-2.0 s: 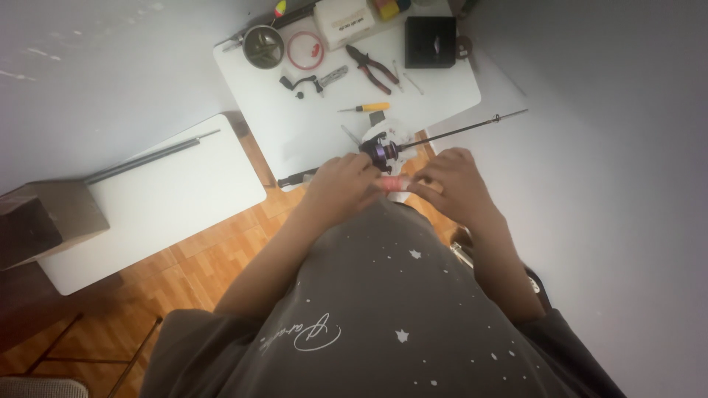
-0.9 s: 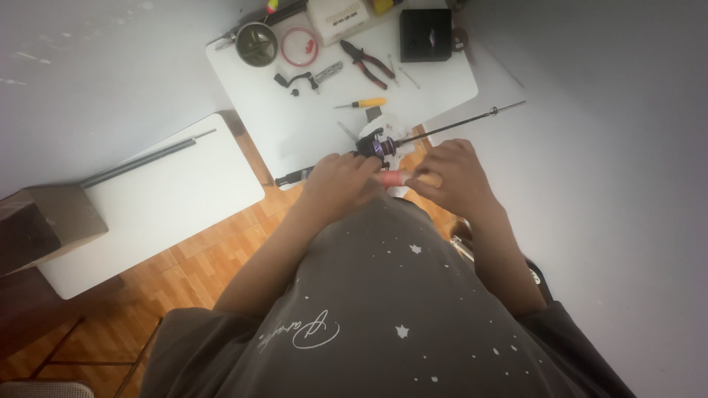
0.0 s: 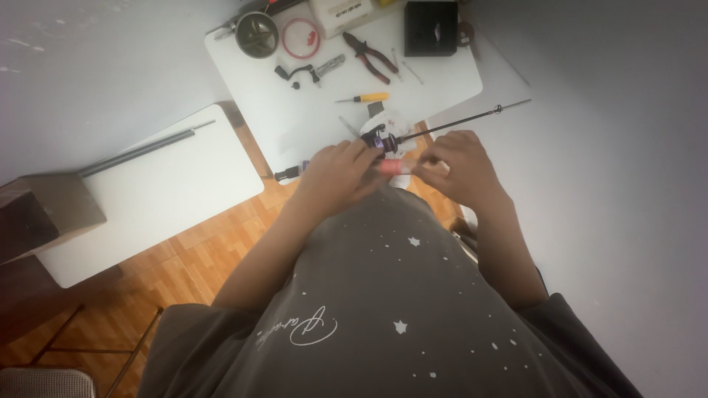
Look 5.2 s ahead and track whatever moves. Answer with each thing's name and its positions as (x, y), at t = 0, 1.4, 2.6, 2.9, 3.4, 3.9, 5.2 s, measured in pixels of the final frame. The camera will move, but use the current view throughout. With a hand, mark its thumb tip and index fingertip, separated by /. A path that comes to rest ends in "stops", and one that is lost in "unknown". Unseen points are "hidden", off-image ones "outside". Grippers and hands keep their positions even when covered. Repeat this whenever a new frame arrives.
clear plastic tube wound with pink fishing line: (392, 167) (392, 146) (394, 142) (394, 147) (397, 145) (396, 147) (402, 144)
left hand: (375, 179)/(375, 155) (379, 160)/(369, 142) (372, 156)/(364, 136) stops
right hand: (416, 172)/(427, 165) (423, 154)/(437, 130) (422, 154)/(441, 129) (424, 154)/(441, 137) (425, 148)/(440, 135) (420, 163)/(433, 134) (423, 157)/(441, 133)

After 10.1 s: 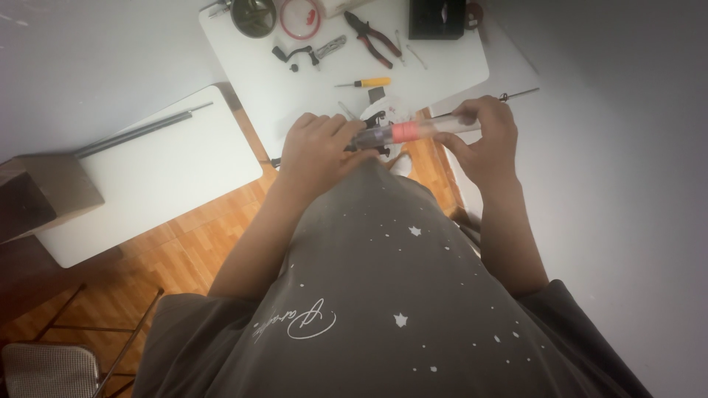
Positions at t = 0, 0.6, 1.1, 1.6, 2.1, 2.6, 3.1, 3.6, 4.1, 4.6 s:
clear plastic tube wound with pink fishing line: (405, 132) (403, 124) (389, 97) (373, 76) (354, 68) (341, 65) (340, 66) (347, 70) (341, 71) (352, 83)
left hand: (376, 155)/(359, 128) (370, 147)/(358, 125) (361, 129)/(348, 113) (349, 115)/(347, 110) (329, 105)/(345, 117) (317, 101)/(339, 117) (315, 102)/(339, 118) (318, 105)/(350, 111) (321, 110)/(349, 119) (320, 118)/(363, 124)
right hand: (433, 137)/(461, 115) (432, 135)/(474, 79) (400, 134)/(395, 136) (439, 115)/(431, 124) (456, 110)/(451, 122) (462, 107)/(456, 119) (462, 106)/(457, 119) (466, 103)/(461, 116) (470, 98)/(463, 114) (476, 95)/(467, 110)

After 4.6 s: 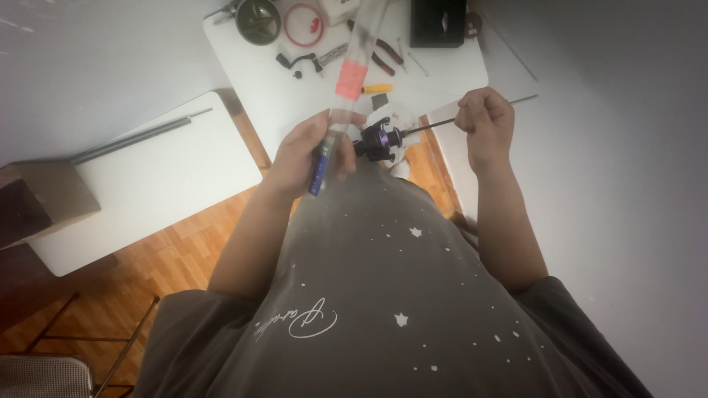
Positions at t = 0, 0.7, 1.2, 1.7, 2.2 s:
clear plastic tube wound with pink fishing line: (351, 80) (405, 195) (376, 112) (398, 172) (386, 135)
left hand: (319, 113)/(361, 121) (366, 198)/(384, 192) (353, 137)/(349, 133) (358, 169)/(376, 162) (363, 153)/(359, 156)
right hand: (472, 94)/(464, 110) (467, 90)/(461, 92) (431, 139)/(430, 140) (417, 148)/(414, 148) (431, 151)/(433, 144)

